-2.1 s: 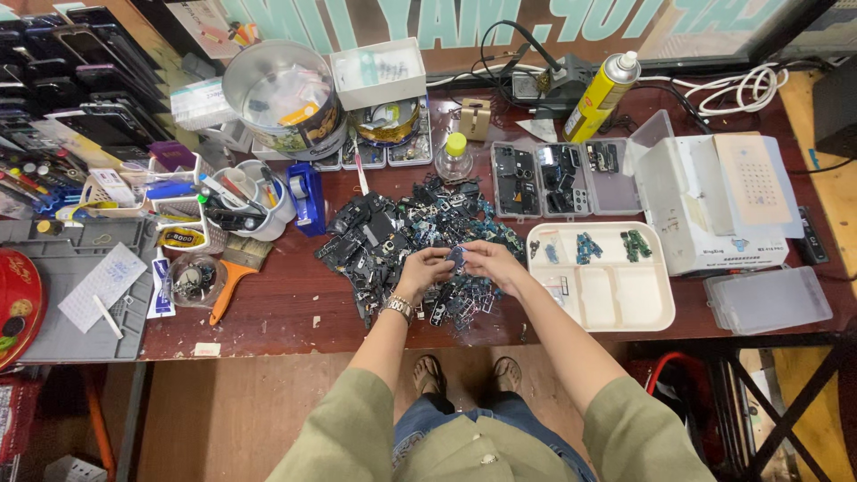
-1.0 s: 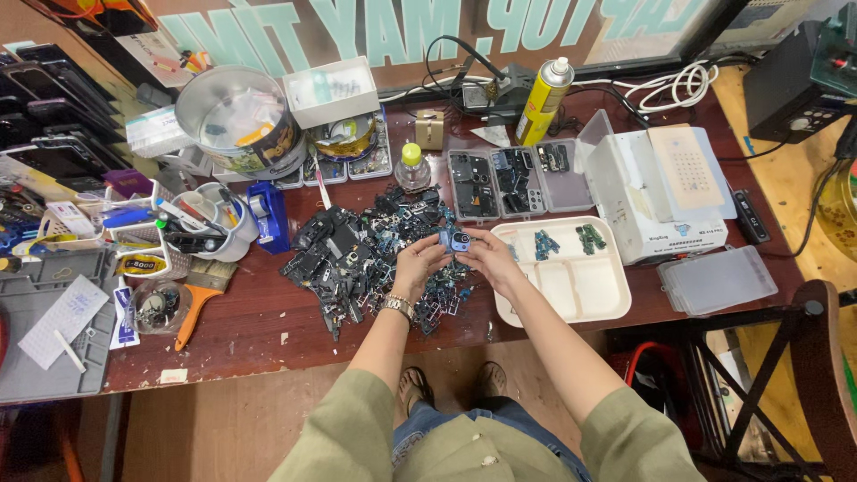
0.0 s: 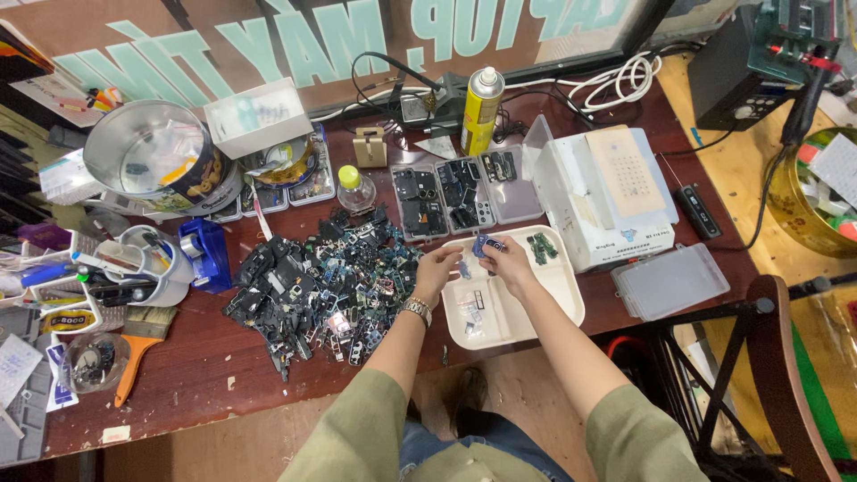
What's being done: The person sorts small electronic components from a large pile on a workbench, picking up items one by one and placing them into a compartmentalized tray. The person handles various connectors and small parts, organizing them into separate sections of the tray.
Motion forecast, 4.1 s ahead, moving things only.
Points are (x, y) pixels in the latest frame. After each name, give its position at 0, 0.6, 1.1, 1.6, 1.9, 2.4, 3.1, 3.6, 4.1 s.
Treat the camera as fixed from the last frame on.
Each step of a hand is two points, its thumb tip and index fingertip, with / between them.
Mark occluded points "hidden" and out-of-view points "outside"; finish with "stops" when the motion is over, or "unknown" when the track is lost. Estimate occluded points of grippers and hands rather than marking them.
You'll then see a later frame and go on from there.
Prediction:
blue camera lens frame: (485, 246) (478, 184) (480, 191) stops
left hand: (458, 254)/(463, 249) (470, 213)/(465, 199) (428, 239)/(434, 234) (347, 279)/(352, 271) (347, 286)/(352, 279) (345, 285)/(347, 279) (334, 317)/(334, 313) (357, 337)/(360, 326) (368, 295)/(367, 289)
right hand: (486, 247)/(488, 242) (479, 190)/(482, 175) (443, 226)/(442, 216) (397, 287)/(397, 275) (392, 290)/(397, 280) (389, 293)/(391, 282) (365, 317)/(349, 313) (373, 303)/(377, 290) (386, 292)/(384, 283)

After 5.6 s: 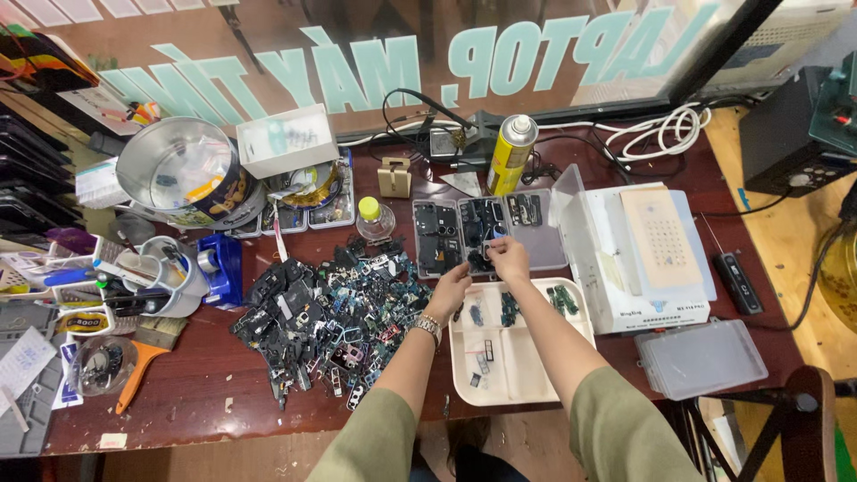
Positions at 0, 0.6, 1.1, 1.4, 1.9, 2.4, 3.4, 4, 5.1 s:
white three-hole camera cover: hidden hidden hidden hidden hidden (356, 349) (388, 332) (391, 329) (417, 300)
left hand: (470, 280)/(468, 265) (443, 289)/(446, 275) (370, 313)/(376, 301) (354, 327)/(361, 322) (344, 347)/(350, 346) (357, 333)/(365, 331) (361, 345)/(362, 338) (364, 351)/(362, 340) (397, 300)/(405, 300)
right hand: (489, 250)/(492, 245) (454, 285)/(454, 279) (403, 342)/(404, 323) (382, 381)/(376, 358) (371, 388)/(368, 377) (369, 348)/(368, 333) (399, 333)/(398, 330) (401, 330)/(401, 327) (423, 305)/(425, 297)

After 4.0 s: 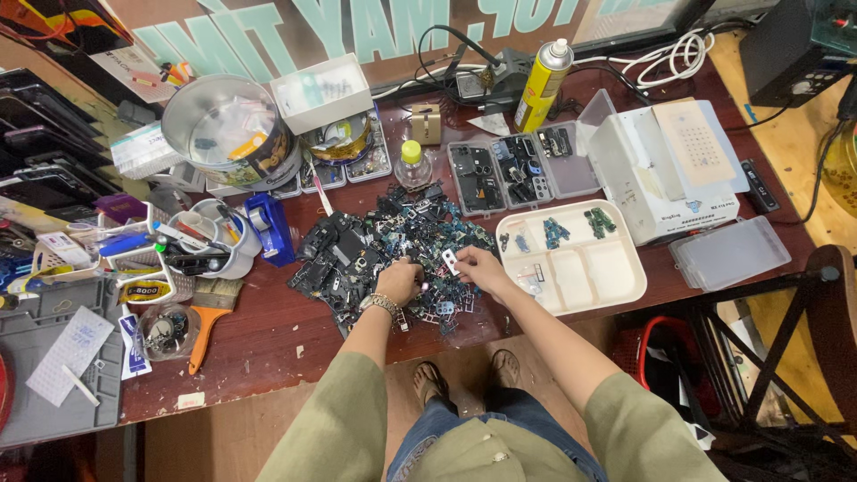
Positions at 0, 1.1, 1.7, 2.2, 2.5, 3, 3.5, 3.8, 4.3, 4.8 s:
white three-hole camera cover: (451, 261) (472, 231) (520, 197) (528, 181) stops
red SIM card tray: hidden hidden hidden hidden hidden hidden hidden (452, 266) (456, 247) (484, 239)
left hand: (421, 291)/(418, 280) (453, 235)/(459, 235) (497, 210)/(499, 205) (511, 214)/(517, 199) (482, 215)/(487, 208) (425, 252)/(433, 243) (422, 278)/(420, 274) (421, 287)/(415, 280) (435, 250)/(433, 249) (474, 235)/(472, 233)
right hand: (457, 265)/(455, 263) (476, 238)/(475, 232) (521, 204)/(523, 196) (537, 192)/(542, 180) (502, 206)/(502, 200) (456, 264)/(450, 256) (455, 269)/(458, 264) (455, 271)/(460, 265) (461, 253)/(458, 249) (483, 245)/(479, 242)

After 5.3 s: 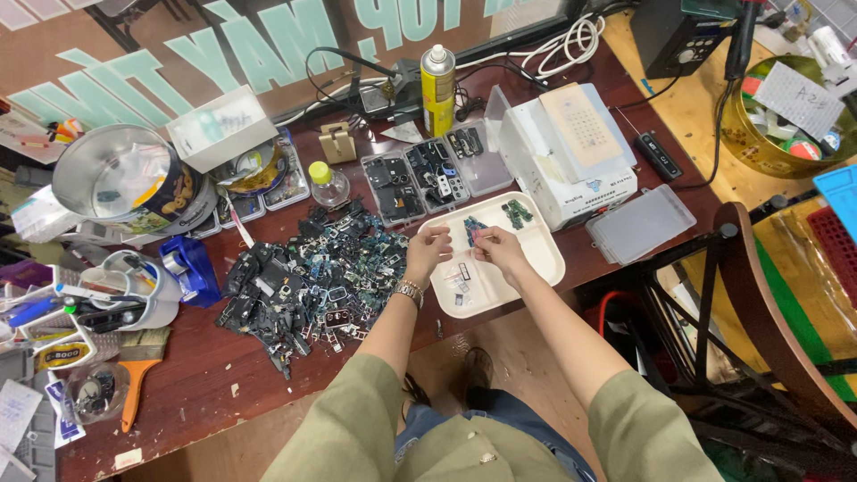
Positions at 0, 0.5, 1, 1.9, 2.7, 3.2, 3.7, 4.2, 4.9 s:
red SIM card tray: (478, 237) (453, 275) stops
grey SIM card tray: hidden hidden hidden hidden (368, 288) (424, 266) hidden hidden hidden
left hand: (448, 236)/(450, 232) (431, 265)/(434, 262) (347, 292)/(347, 289) (353, 314)/(346, 297) (350, 279)/(354, 282) (411, 266)/(417, 266) (382, 280)/(382, 277) (368, 302)/(367, 297) (374, 296)/(373, 289)
right hand: (478, 240)/(476, 239) (454, 265)/(456, 260) (385, 297)/(381, 290) (386, 306)/(378, 294) (374, 286)/(373, 281) (432, 267)/(432, 263) (420, 276)/(422, 269) (391, 309)/(384, 295) (390, 296)/(392, 288)

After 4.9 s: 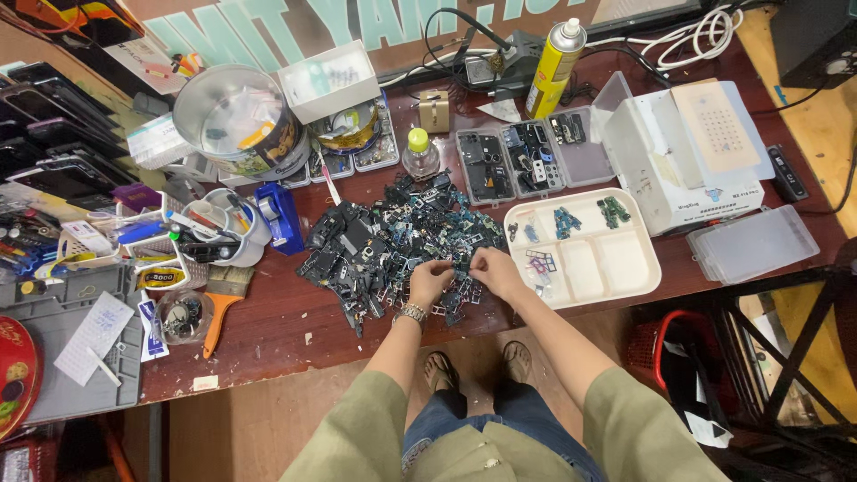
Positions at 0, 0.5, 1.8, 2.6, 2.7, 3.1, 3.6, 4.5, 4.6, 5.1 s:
black SIM card tray: (463, 269) (483, 256) (527, 261) stops
small green circuit board: hidden hidden (473, 250) (493, 230) (507, 231) (599, 208) (591, 209) (596, 216) stops
left hand: (453, 272)/(452, 265) (477, 254)/(478, 252) (452, 268)/(454, 261) (485, 226)/(485, 227) (501, 226)/(500, 226) (569, 222)/(570, 219) (560, 222)/(561, 219) (413, 242)/(422, 238) (406, 243)/(414, 240) (363, 256)/(368, 254)
right hand: (471, 275)/(475, 268) (492, 257)/(489, 252) (472, 258)/(481, 250) (502, 231)/(499, 226) (513, 229)/(511, 225) (590, 213)/(593, 207) (584, 213)/(587, 203) (459, 269)/(456, 258) (451, 271)/(446, 255) (412, 294)/(411, 273)

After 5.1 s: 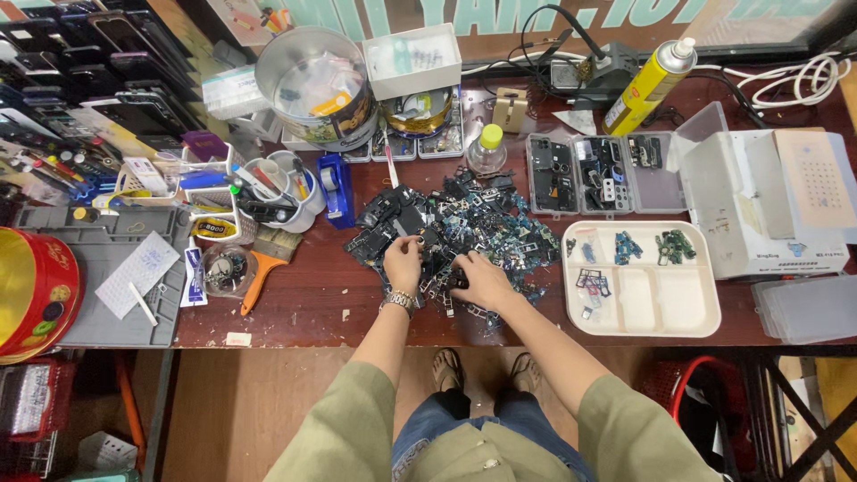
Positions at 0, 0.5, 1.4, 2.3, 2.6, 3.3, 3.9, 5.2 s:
large black phone board cover: hidden hidden hidden (448, 208) (467, 218) (487, 215) (500, 215) (559, 190)
left hand: (414, 240)/(418, 239) (412, 263)/(403, 251) (421, 248)/(417, 237) (413, 200)/(419, 205) (442, 214)/(448, 209) (466, 221)/(476, 217) (465, 226)/(474, 219) (532, 195)/(523, 181)
right hand: (459, 289)/(461, 267) (440, 273)/(426, 252) (452, 265)/(460, 251) (472, 222)/(469, 214) (492, 214)/(484, 207) (505, 221)/(514, 195) (522, 209)/(521, 206) (568, 201)/(570, 190)

